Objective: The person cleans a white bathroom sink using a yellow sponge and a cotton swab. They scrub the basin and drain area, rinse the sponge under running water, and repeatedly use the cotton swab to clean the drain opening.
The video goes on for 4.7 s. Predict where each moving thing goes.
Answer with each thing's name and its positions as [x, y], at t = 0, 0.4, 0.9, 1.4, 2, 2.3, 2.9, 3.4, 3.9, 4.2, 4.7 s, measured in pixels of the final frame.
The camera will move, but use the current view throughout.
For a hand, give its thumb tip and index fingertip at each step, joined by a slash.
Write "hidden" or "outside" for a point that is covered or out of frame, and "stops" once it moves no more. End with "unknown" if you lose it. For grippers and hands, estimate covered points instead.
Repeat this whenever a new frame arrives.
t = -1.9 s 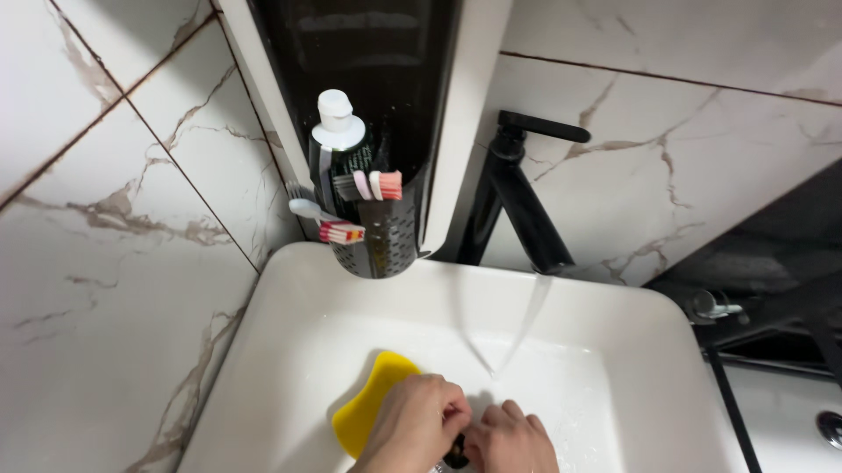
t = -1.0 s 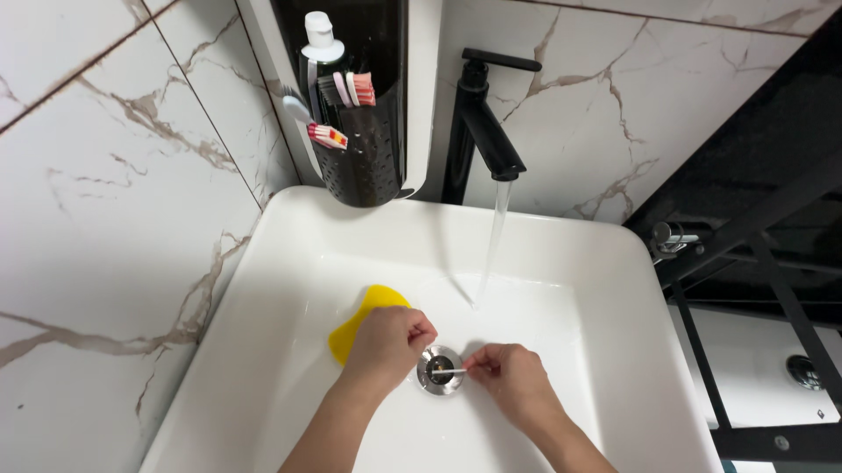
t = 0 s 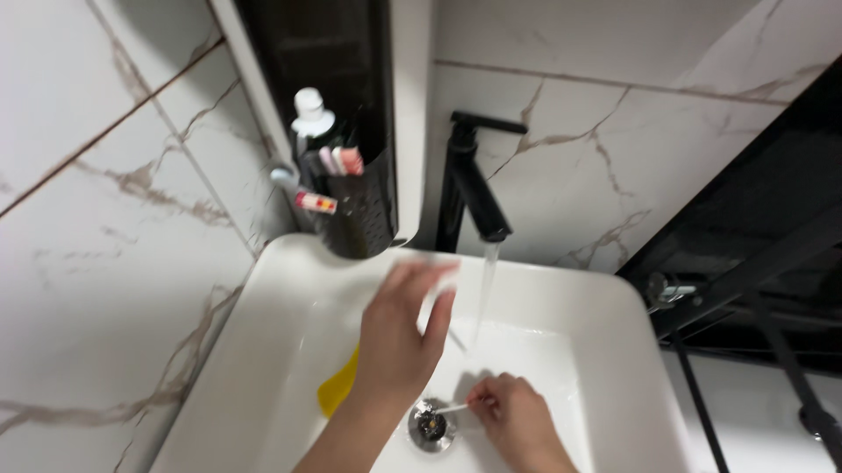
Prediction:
yellow sponge: [345, 384] [345, 384] [345, 384] [345, 384] [345, 384] [345, 384] [379, 358] [445, 425] [439, 402] [384, 387] [389, 382]
white cotton swab: [453, 409] [459, 411] [472, 398] [469, 405] [448, 411] [456, 402] [471, 387] [476, 377] [467, 389] [462, 398] [449, 427]
black faucet lever: [489, 124] [502, 117] [463, 139] stops
left hand: [448, 293]/[449, 267] [557, 159]/[549, 114] [523, 149]/[476, 157] [454, 251]/[446, 226] [428, 373]/[434, 364] [430, 367]/[432, 364] [390, 382]/[379, 344] [443, 425]/[444, 416] [431, 424]/[433, 401] [394, 387]/[392, 357] [402, 387]/[402, 354]
right hand: [475, 406]/[476, 402] [481, 407]/[477, 400] [493, 398]/[486, 390] [489, 399]/[486, 394] [457, 424]/[451, 410] [440, 435]/[439, 431] [470, 379]/[473, 377] [475, 376]/[479, 373] [461, 389]/[461, 388] [465, 388]/[461, 396] [455, 416]/[451, 429]

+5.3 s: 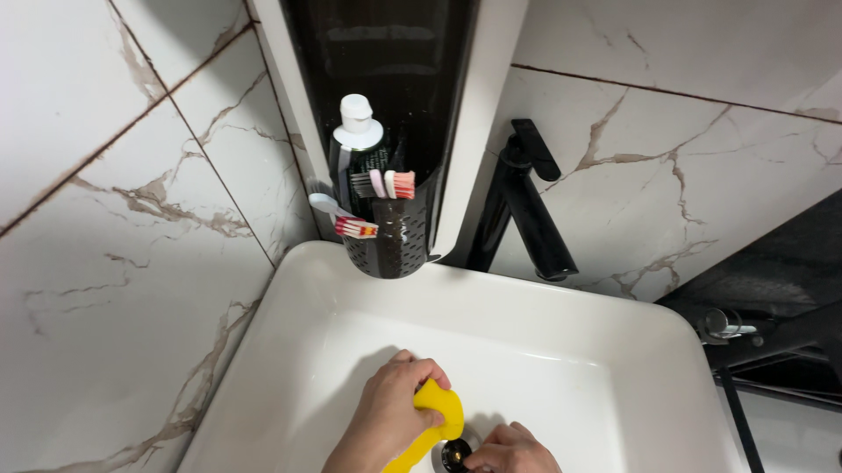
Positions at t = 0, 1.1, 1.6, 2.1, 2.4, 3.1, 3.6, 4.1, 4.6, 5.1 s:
yellow sponge: [429, 423] [436, 421] [437, 417] [436, 421] [437, 422] [437, 423] [438, 425] [448, 435] stops
left hand: [438, 425]/[440, 393] [444, 423]/[449, 392] [448, 414]/[451, 383] [449, 419]/[454, 388] stops
right hand: [476, 470]/[471, 460] [471, 466]/[466, 463] [484, 460]/[483, 448] [478, 463]/[480, 461] [481, 465]/[476, 458] [490, 472]/[482, 465] [503, 459]/[495, 449] [486, 466]/[484, 457] outside outside/[481, 471]

